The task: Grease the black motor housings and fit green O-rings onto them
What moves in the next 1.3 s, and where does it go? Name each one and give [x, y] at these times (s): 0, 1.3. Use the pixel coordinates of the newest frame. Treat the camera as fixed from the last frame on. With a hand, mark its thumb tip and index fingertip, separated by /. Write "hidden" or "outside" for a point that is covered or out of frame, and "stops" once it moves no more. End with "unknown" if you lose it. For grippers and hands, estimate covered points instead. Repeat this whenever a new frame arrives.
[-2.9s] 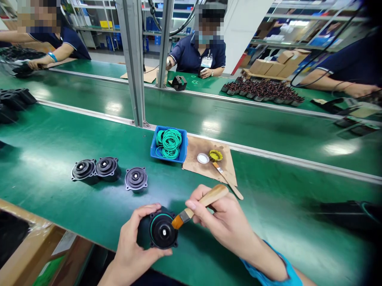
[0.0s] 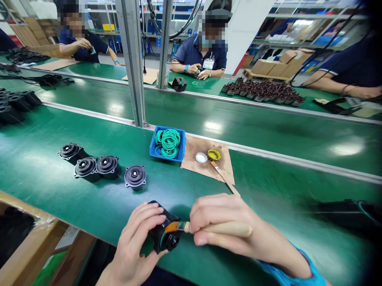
black motor housing with green O-ring: [164, 230] [160, 220]
wide wooden-handled brush: [208, 228] [181, 234]
left hand: [168, 239]/[165, 219] [173, 244]/[156, 207]
right hand: [193, 242]/[191, 241] [192, 259]/[207, 279]

